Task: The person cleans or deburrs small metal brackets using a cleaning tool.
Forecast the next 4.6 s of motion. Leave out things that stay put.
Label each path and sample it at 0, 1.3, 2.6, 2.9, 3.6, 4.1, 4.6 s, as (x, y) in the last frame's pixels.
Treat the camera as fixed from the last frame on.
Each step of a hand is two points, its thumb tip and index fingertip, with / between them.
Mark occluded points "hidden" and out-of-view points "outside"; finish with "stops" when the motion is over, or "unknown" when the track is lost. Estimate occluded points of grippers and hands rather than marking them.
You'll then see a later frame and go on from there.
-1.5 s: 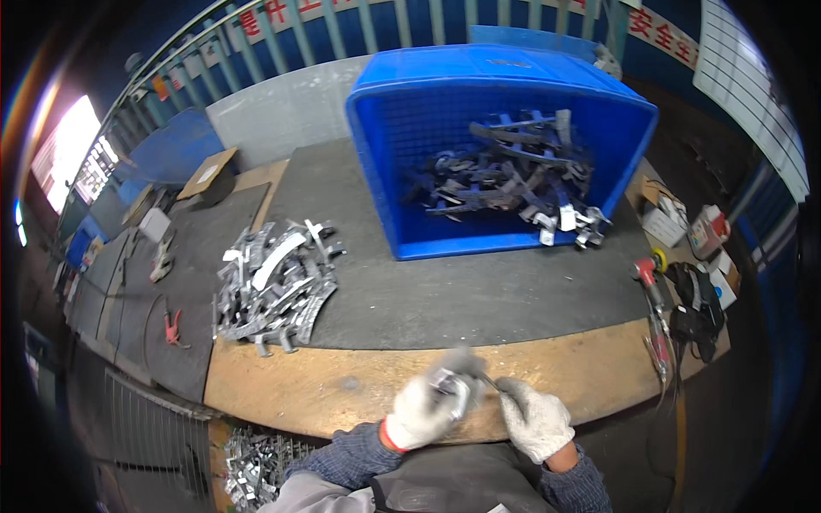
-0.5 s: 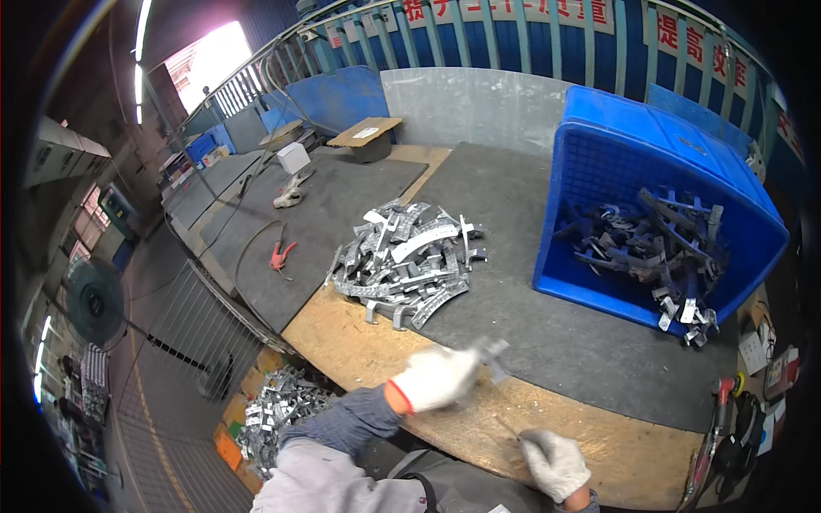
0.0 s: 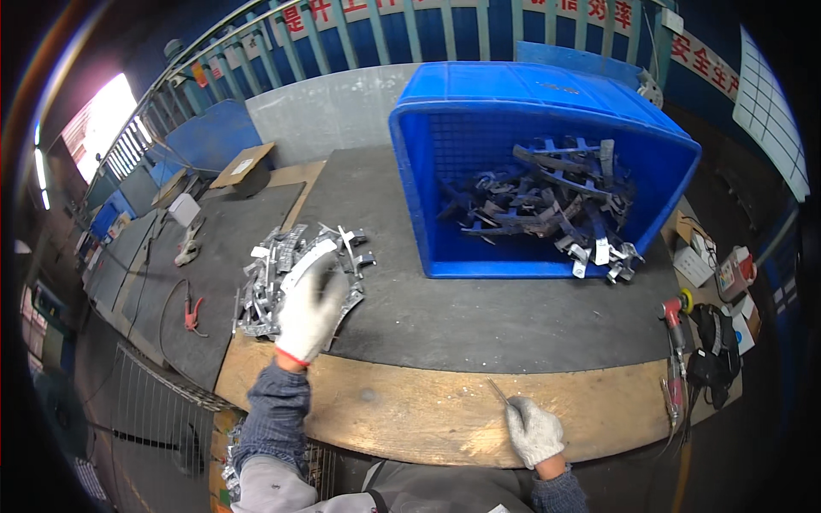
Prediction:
thin metal deburring tool: (499, 392) (526, 380) (508, 378) (497, 395) (496, 404) (490, 410) (485, 415)
curved metal bracket: hidden (477, 355) (488, 414) (480, 406) (443, 366) (505, 442) (402, 341)
left hand: (339, 280)/(324, 256) (471, 401)/(477, 351) (489, 425)/(496, 387) (485, 404)/(492, 380) (437, 355)/(431, 331) (503, 433)/(511, 395) (400, 367)/(394, 345)
right hand: (508, 411)/(512, 404) (529, 404)/(533, 395) (520, 410)/(516, 394) (513, 424)/(513, 401) (511, 434)/(510, 411) (509, 426)/(512, 416) (497, 433)/(501, 422)

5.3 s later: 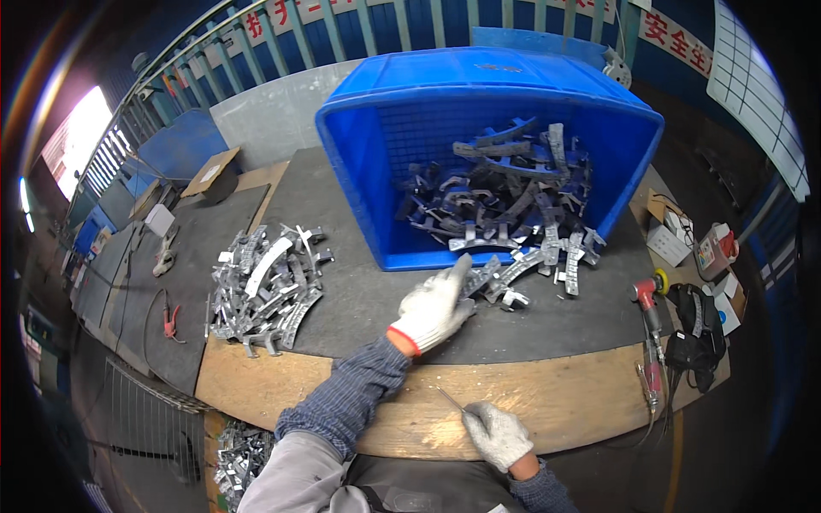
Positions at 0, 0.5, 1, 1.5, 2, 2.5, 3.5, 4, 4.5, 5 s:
thin metal deburring tool: (453, 401) (529, 363) (518, 374) (507, 397) (468, 394) hidden hidden (444, 385) (483, 396) (508, 383)
curved metal bracket: (477, 278) (473, 328) (501, 382) (498, 400) (412, 367) (420, 404) (253, 319) hidden hidden hidden
curved metal bracket: (508, 296) (508, 296) (508, 296) (508, 296) (508, 296) (508, 296) hidden hidden (502, 290) (472, 308)
left hand: (467, 301)/(462, 257) (475, 321)/(472, 296) (505, 377)/(508, 351) (488, 395)/(509, 363) (407, 354)/(398, 327) (419, 405)/(419, 366) (261, 314)/(261, 313) (375, 291)/(370, 264) (482, 310)/(499, 283) (459, 312)/(466, 275)
right hand: (467, 416)/(471, 411) (538, 389)/(539, 375) (536, 401)/(532, 381) (528, 410)/(507, 398) (491, 422)/(486, 405) (448, 403)/(442, 397) (427, 400)/(427, 371) (465, 408)/(463, 389) (493, 419)/(495, 403) (513, 411)/(516, 392)

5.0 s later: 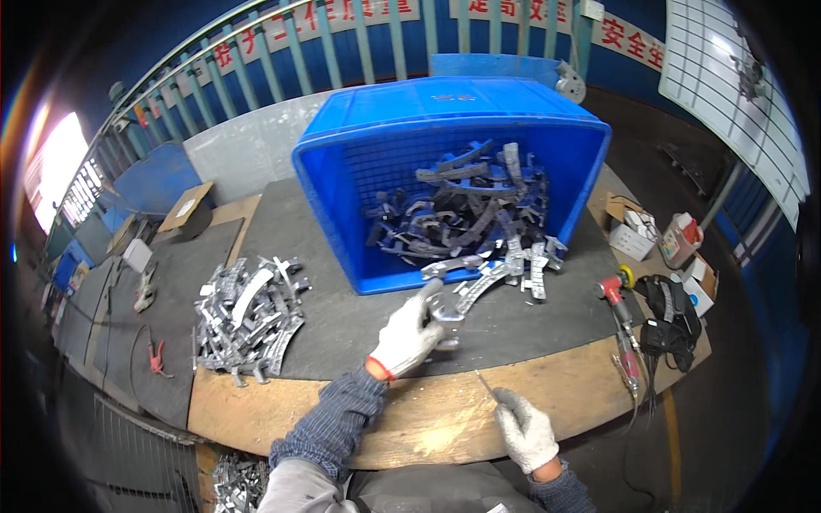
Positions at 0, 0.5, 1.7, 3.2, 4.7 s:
thin metal deburring tool: (488, 386) (407, 378) hidden hidden (481, 374)
curved metal bracket: (444, 321) (411, 376) (294, 387) (397, 424) hidden
curved metal bracket: (478, 287) (478, 287) (478, 287) (478, 287) (445, 320)
left hand: (433, 326)/(435, 291) (408, 380)/(411, 355) (273, 403)/(272, 383) (391, 427)/(378, 397) (444, 321)/(444, 297)
right hand: (495, 411)/(496, 394) (430, 405)/(416, 378) (343, 404)/(335, 386) (403, 426)/(403, 416) (490, 397)/(493, 383)

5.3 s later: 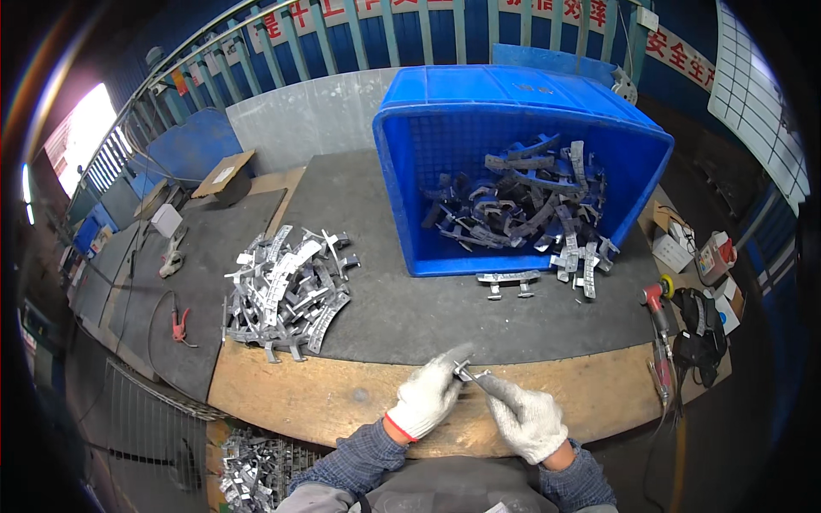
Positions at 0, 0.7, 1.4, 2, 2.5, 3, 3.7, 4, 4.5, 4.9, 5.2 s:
thin metal deburring tool: (471, 374) (470, 377) (489, 381) (501, 383) (512, 390) (505, 351) (481, 364) (476, 378) (484, 385) (486, 381) (487, 378)
curved metal bracket: (466, 372) (420, 350) (463, 402) (348, 267) stops
curved metal bracket: (508, 278) (508, 278) (508, 278) (508, 278) (514, 278) (485, 352) (484, 381) (423, 351) (448, 400) (495, 382) (344, 290)
left hand: (458, 378)/(467, 347) (428, 353)/(420, 333) (462, 408)/(457, 370) (334, 295)/(312, 266) (507, 283)/(510, 268) (492, 345)/(495, 330) (478, 383)/(493, 353) (422, 345)/(411, 320) (457, 395)/(466, 376) (489, 390)/(491, 353) (352, 303)/(339, 290)
right hand: (490, 399)/(484, 376) (491, 407)/(488, 388) (478, 408)/(477, 395) (510, 398)/(513, 394) (522, 411)/(525, 403) (526, 382)/(525, 362) (506, 385)/(489, 375) (496, 405)/(490, 383) (495, 396)/(491, 381) (494, 411)/(489, 399) (497, 399)/(496, 378)

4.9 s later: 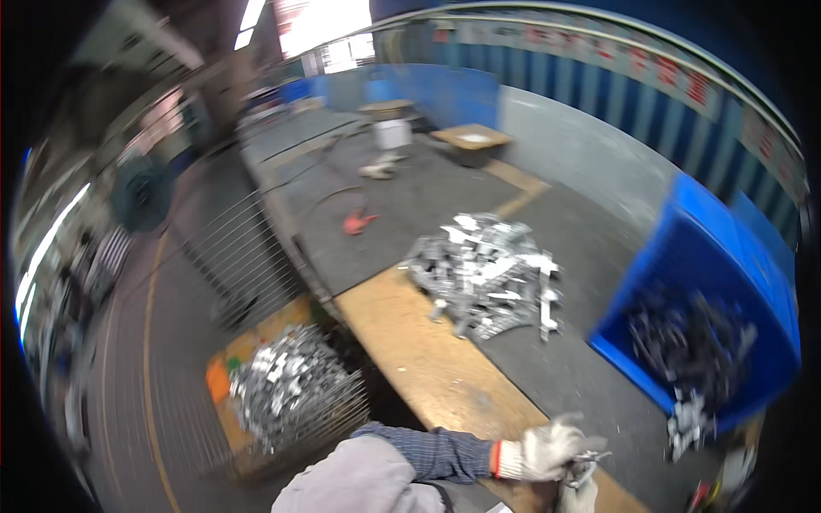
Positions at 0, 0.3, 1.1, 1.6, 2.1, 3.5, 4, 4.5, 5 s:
thin metal deburring tool: (570, 459) (570, 457) (583, 466) (582, 462) (590, 461) (604, 444) (585, 452) (578, 455) (573, 459)
curved metal bracket: (584, 464) (539, 313) hidden hidden hidden hidden hidden hidden hidden
curved metal bracket: hidden hidden hidden (624, 381) (617, 376) (564, 458) (567, 459) (560, 405) (558, 485)
curved metal bracket: hidden hidden hidden (614, 371) (591, 368) (612, 400) stops
left hand: (569, 468)/(602, 441) (537, 328)/(531, 308) (628, 356)/(641, 332) (607, 387)/(613, 370) (612, 393)/(632, 378) (573, 458)/(583, 438) (557, 458)/(589, 444) (564, 398)/(565, 371) (560, 488)/(583, 468)
right hand: (551, 485)/(554, 474) (564, 478)/(573, 462) (574, 487)/(580, 482) (574, 485)/(579, 480) (581, 481)/(587, 476) (591, 470)/(605, 455) (577, 483)/(590, 464) (570, 488)/(582, 468) (560, 480)/(563, 472)

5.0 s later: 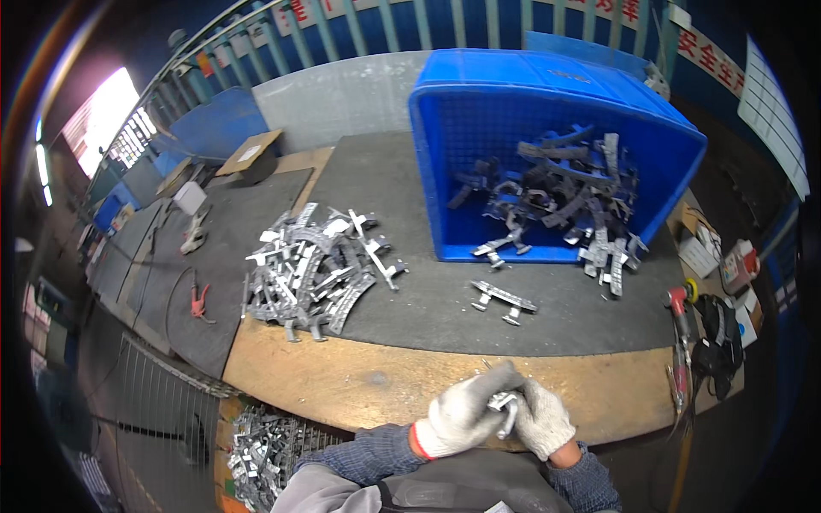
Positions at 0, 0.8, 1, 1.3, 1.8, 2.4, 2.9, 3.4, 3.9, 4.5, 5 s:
thin metal deburring tool: (508, 372) (512, 377) (521, 377) (556, 357) (513, 358) (504, 366) (505, 374) (506, 381) (519, 374) (519, 368) (509, 352)
curved metal bracket: (504, 296) (504, 296) (507, 302) (506, 310) (500, 366) (448, 333) (503, 403) (409, 299) hidden hidden hidden
curved metal bracket: (498, 242) (498, 242) (498, 242) (498, 242) (498, 242) (498, 242) (498, 242) (498, 242) (498, 242) (490, 268) (490, 364)
left hand: (509, 410)/(516, 381) (441, 290)/(453, 252) (500, 304)/(518, 288) (503, 311)/(512, 282) (493, 371)/(506, 343) (446, 329)/(433, 302) (510, 399)/(521, 380) (406, 318)/(402, 294) (441, 247)/(433, 217) (482, 288)/(477, 258) (498, 371)/(501, 358)
right hand: (510, 398)/(510, 388) (525, 396)/(527, 389) (532, 396)/(534, 386) (558, 386)/(562, 370) (529, 387)/(527, 360) (524, 395)/(520, 373) (515, 394)/(515, 382) (520, 398)/(521, 393) (531, 391)/(532, 387) (530, 389)/(531, 382) (525, 386)/(525, 358)

